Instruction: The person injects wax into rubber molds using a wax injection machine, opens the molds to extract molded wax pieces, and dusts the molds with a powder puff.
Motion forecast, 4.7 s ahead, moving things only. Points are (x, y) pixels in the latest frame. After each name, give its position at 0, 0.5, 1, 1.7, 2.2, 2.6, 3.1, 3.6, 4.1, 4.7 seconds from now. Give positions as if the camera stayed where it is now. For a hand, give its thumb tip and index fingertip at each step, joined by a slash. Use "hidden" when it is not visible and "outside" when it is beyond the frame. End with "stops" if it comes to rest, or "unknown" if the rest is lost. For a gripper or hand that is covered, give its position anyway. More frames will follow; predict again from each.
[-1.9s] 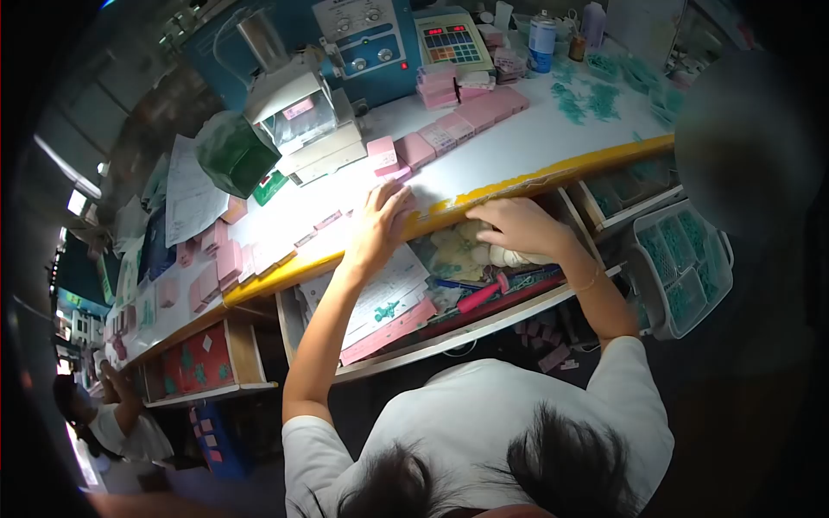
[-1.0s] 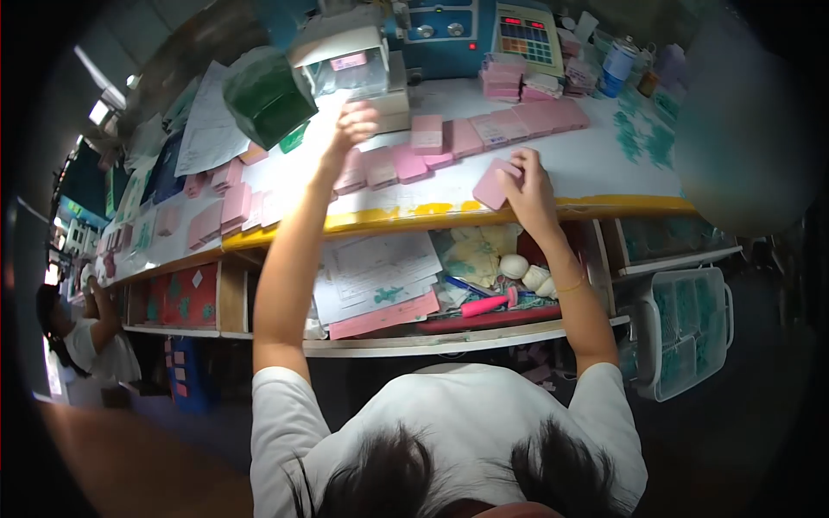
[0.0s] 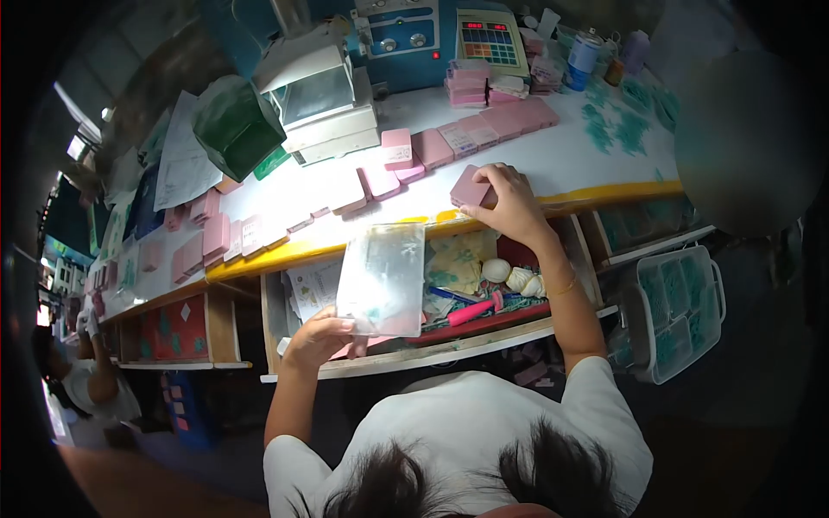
clear plastic tray: (382, 280) (428, 258) (434, 238) (436, 234) (433, 241) (418, 254) (406, 265) (318, 141) (313, 98) (320, 104)
pink rubber mold: (471, 188) (458, 193) (439, 202) (440, 202) (437, 202) (446, 240) (406, 212) (305, 109) (316, 81) hidden
left hand: (346, 324)/(366, 327) (412, 301)/(426, 310) (418, 278)/(426, 289) (420, 283)/(422, 293) (424, 284)/(438, 288) (419, 294)/(429, 284) (387, 304)/(412, 296) (279, 173)/(295, 173) (294, 125)/(299, 117) (334, 165)/(309, 123)
right hand: (471, 205)/(482, 177) (460, 215)/(472, 186) (538, 74)/(546, 55) (552, 61)/(556, 59) (494, 116)/(492, 95) (442, 259)/(439, 244) (423, 246)/(420, 200) (453, 200)/(453, 195) (456, 202)/(457, 198) (456, 205)/(462, 202)

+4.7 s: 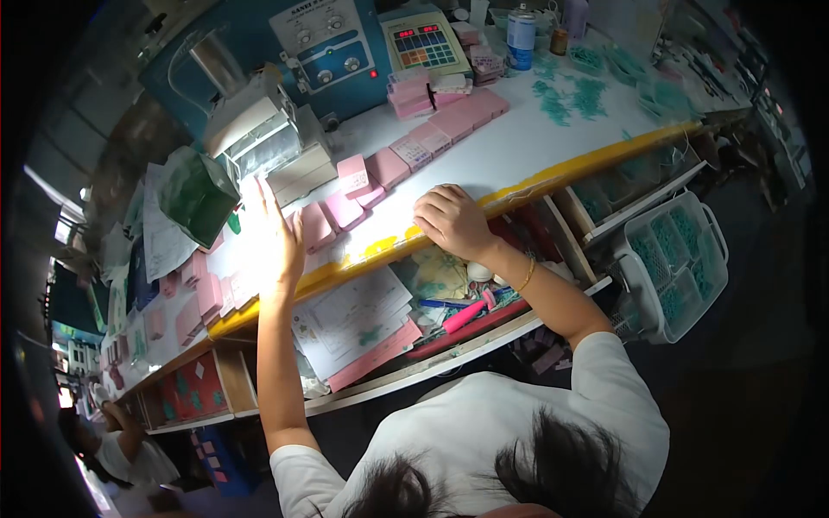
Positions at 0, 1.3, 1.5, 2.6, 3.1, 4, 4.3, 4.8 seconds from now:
pink rubber mold: (315, 227) (268, 246) (170, 314) hidden hidden hidden hidden hidden
pink rubber mold: (488, 104) (488, 104) (488, 104) (446, 191) (420, 220) (408, 218) (413, 225) (400, 249)
pink rubber mold top half: hidden hidden hidden hidden hidden hidden (404, 208) (442, 172)
left hand: (296, 209)/(262, 177) (278, 255)/(263, 227) (175, 310)/(168, 302) (369, 283)/(353, 255) (387, 241)/(368, 205) (399, 273)/(408, 237) (401, 268)/(409, 235) (388, 265)/(411, 272)
right hand: (420, 220)/(425, 216) (420, 216)/(417, 213) (419, 215)/(414, 213) (451, 216)/(454, 191) (436, 227)/(450, 224) (408, 220)/(412, 214) (403, 214)/(411, 208) (412, 265)/(385, 215)

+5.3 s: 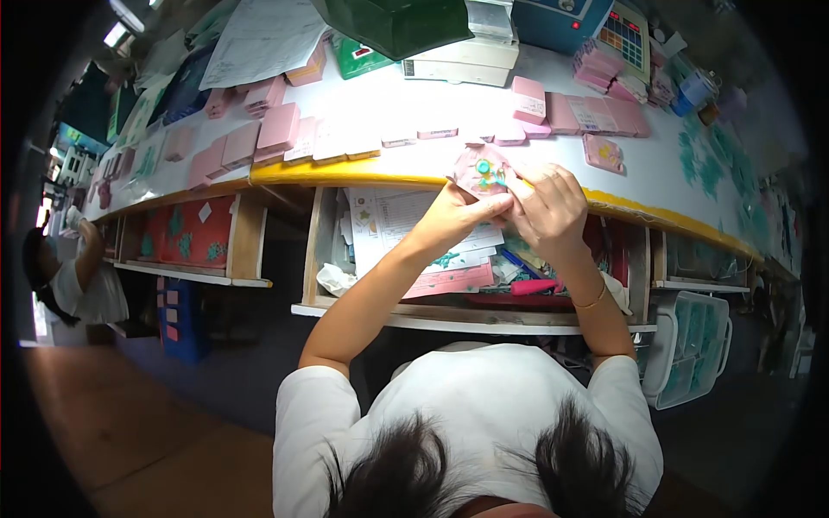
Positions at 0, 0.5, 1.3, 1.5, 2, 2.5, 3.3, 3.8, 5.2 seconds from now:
pink rubber mold: (481, 171) (479, 206) (480, 216) (443, 148) (412, 135) stops
green wax piece: (486, 170) (482, 208) (497, 230) (505, 198) (504, 193) (498, 190) (498, 191) (498, 187) hidden
left hand: (507, 198)/(512, 179) (466, 160)/(502, 171) (470, 170)/(491, 197) (438, 122)/(460, 117) (501, 188)/(504, 191) (499, 206)/(506, 178) (500, 208)/(510, 176) (488, 205)/(498, 170) (423, 153)/(441, 118)
right hand: (518, 197)/(517, 181) (507, 216)/(510, 206) (507, 230)/(509, 229) (517, 204)/(519, 209) (513, 203)/(514, 204) (514, 201)/(521, 203) (515, 198)/(517, 207) (520, 198)/(520, 204) (692, 366)/(683, 374)

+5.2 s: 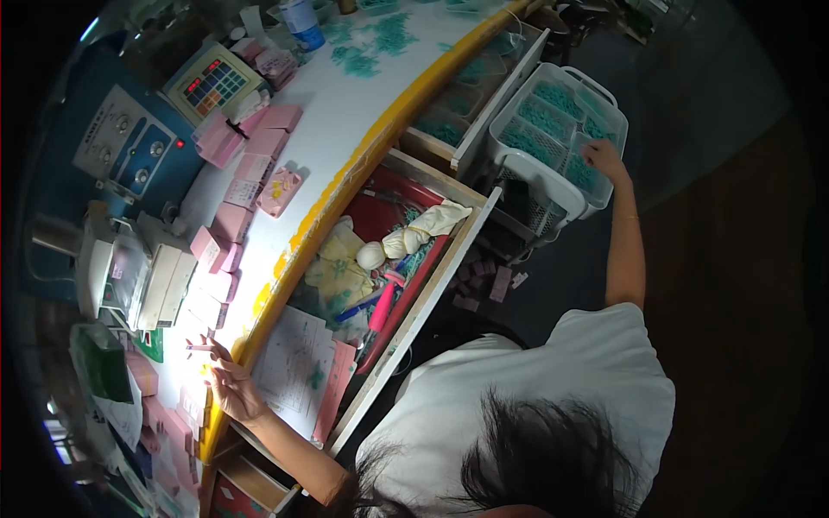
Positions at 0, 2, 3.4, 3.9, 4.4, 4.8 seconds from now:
pink rubber mold: (212, 351) (212, 351) (212, 351) (212, 351) (261, 315) (261, 244)
pink rubber mold top half: (278, 190) (278, 190) hidden (246, 330) (215, 317) hidden
white cloth powder puff: (399, 242) (319, 335) (344, 292) (379, 260) (337, 299) (337, 299)
left hand: (212, 374)/(196, 342) (282, 323)/(303, 317) (287, 277)/(302, 272) (214, 344)/(217, 315) (218, 337)/(198, 317) (245, 273)/(224, 254)
right hand: (583, 145)/(588, 158) (372, 323)/(359, 293) (398, 280)/(373, 244) (409, 258)/(406, 232) (270, 333)/(247, 318) (264, 245)/(253, 228)

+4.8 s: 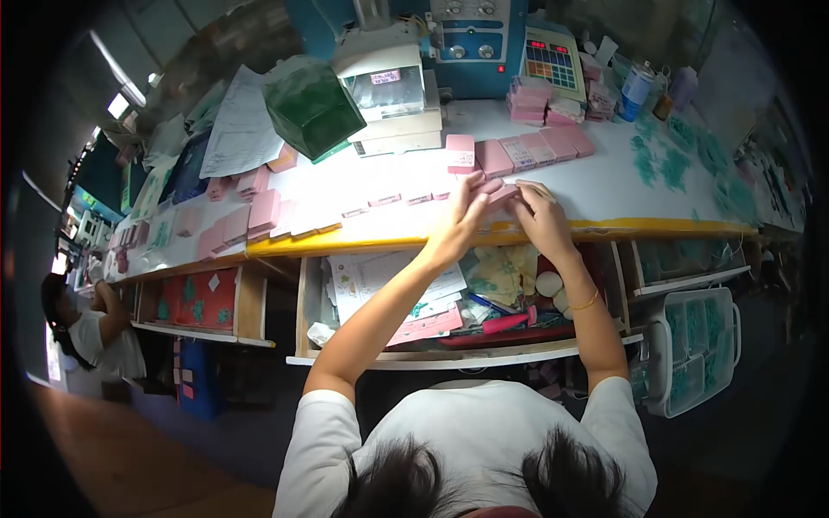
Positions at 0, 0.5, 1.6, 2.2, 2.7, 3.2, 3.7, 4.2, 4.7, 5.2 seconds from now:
clear plastic tray: (391, 93) (389, 95) (448, 255) (414, 175) (389, 101) stops
pink rubber mold: (385, 76) (385, 76) (385, 76) (385, 76) (385, 76) (385, 76) (385, 76) (385, 76) (376, 172) (204, 245)
pink rubber mold: (499, 196) (513, 207) (467, 249) (409, 125) (380, 82) (384, 75) hidden hidden hidden hidden
pink rubber mold: (573, 140) (573, 140) (573, 140) (573, 140) (573, 140) (573, 140) (571, 141) (597, 178) (517, 205) (499, 204)
left hand: (487, 201)/(485, 173) (372, 116)/(386, 115) (439, 305)/(461, 285) (376, 212)/(409, 217) (346, 128)/(361, 126) (372, 114)/(389, 119) (404, 165)/(376, 120) (410, 158)/(375, 111) (381, 184)/(377, 164) (199, 242)/(198, 239)
right hand: (512, 202)/(516, 184) (524, 197)/(529, 177) (476, 261)/(484, 250) (504, 212)/(506, 185) (504, 213)/(501, 194) (502, 214)/(501, 196) (562, 150)/(570, 134) (597, 192)/(602, 182) (519, 208)/(524, 189) (492, 222)/(505, 185)

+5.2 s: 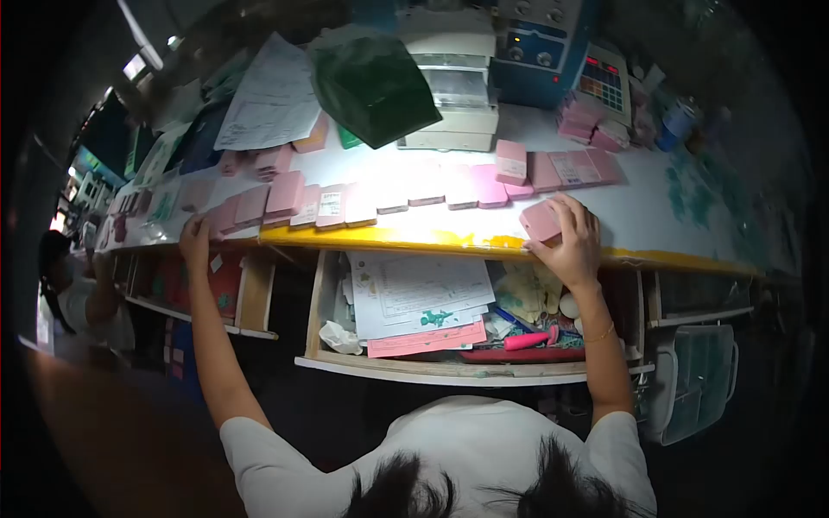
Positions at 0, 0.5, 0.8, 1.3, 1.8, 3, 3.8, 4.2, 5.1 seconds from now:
pink rubber mold: (541, 220) (550, 216) (536, 229) (533, 228) (538, 234) (459, 272) (412, 199) (404, 201) (404, 201)
pink rubber mold top half: hidden hidden hidden (533, 219) hidden (585, 211) stops
green wax piece: hidden hidden hidden hidden (538, 234) (460, 275) (486, 268) (488, 258) (482, 261)
left hand: (204, 219)/(203, 215) (307, 205)/(304, 183) (474, 256)/(490, 245) (503, 266)/(528, 246) (504, 256)/(516, 261) (440, 224)/(480, 244) (403, 171)/(403, 163) (485, 270)/(478, 270) (470, 255)/(487, 249)
right hand: (535, 239)/(554, 203) (559, 230)/(562, 218) (535, 255)/(545, 236) (542, 225)/(546, 224) (552, 240)/(572, 194) (476, 282)/(480, 282) (499, 270)/(504, 274) (499, 259)/(503, 261) (494, 262)/(494, 266)

